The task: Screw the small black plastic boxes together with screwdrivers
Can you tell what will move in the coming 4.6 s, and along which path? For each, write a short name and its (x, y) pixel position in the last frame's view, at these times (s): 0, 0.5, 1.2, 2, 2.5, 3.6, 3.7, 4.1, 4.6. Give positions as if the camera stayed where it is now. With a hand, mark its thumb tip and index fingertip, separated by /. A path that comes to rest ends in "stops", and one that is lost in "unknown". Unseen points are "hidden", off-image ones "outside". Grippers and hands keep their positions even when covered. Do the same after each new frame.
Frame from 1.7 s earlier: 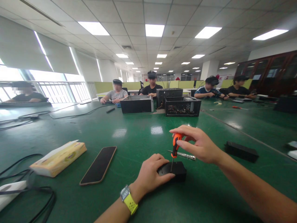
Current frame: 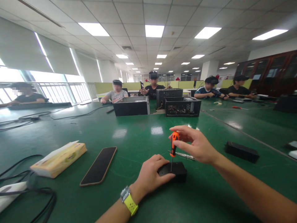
orange and black screwdriver: (174, 149) (214, 150) (207, 155) (209, 156) (210, 157) (228, 160) (229, 160) (211, 160) (189, 159)
slim clear-handled screwdriver: (184, 155) (178, 153) (191, 148) (198, 151) (196, 150) (191, 163) (191, 163) (194, 153) (183, 153)
right hand: (175, 144)/(169, 132) (182, 157)/(181, 151) (196, 152)/(183, 147) (194, 150)/(193, 155) (193, 152)/(194, 152) (199, 169)/(200, 168) (199, 169)/(199, 167) (201, 162)/(204, 163) (181, 168)/(184, 162)

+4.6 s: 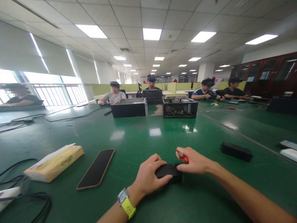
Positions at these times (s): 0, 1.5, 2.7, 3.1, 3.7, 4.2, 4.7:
orange and black screwdriver: (187, 160) hidden hidden (202, 150) (184, 141) (182, 143) (180, 145)
slim clear-handled screwdriver: (180, 154) (229, 137) (183, 157) stops
small black plastic box: (169, 172) (203, 137) stops
small black plastic box: (237, 152) (237, 153) (170, 173) stops
left hand: (170, 177)/(168, 166) (163, 165)/(162, 163) (167, 177)/(166, 167) stops
right hand: (179, 169)/(181, 163) (223, 140)/(228, 142) (187, 159)/(187, 159) (196, 125)/(195, 129) (184, 118)/(184, 122) (181, 120)/(180, 125) (175, 128)/(178, 133)

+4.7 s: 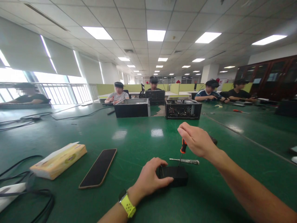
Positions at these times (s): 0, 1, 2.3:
right hand: (179, 129)/(182, 135) (182, 134)/(178, 132) (186, 134)/(186, 137)

